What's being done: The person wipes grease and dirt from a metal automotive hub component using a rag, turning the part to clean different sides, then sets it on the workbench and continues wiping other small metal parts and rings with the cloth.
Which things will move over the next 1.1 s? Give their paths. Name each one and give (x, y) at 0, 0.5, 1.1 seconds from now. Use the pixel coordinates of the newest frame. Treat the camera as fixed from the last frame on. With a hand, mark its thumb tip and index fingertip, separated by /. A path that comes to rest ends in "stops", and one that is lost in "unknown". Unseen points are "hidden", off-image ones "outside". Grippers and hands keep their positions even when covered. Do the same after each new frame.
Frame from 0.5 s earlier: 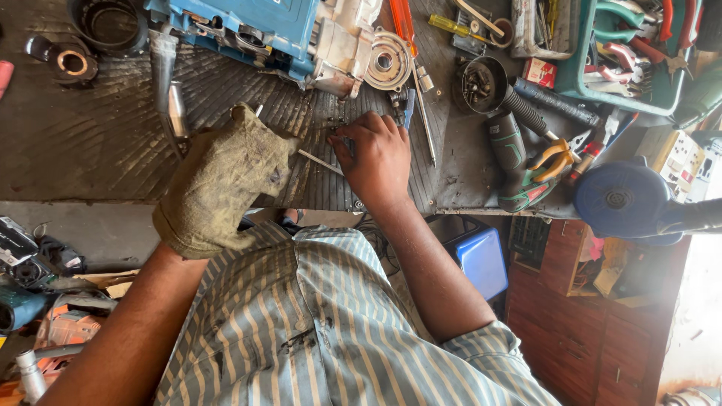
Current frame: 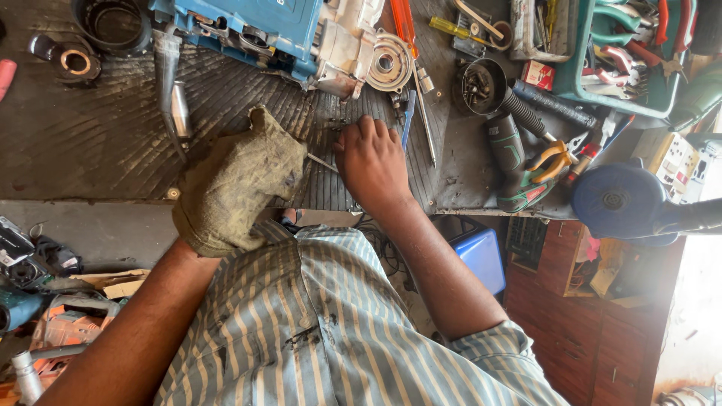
dirty olive-green rag: (237, 183) (269, 184) (270, 188)
left hand: (263, 153)/(279, 141) (315, 161)/(317, 139) (286, 135)/(313, 133)
right hand: (338, 148)/(348, 139) (320, 169)/(323, 157) (341, 200)/(339, 184)

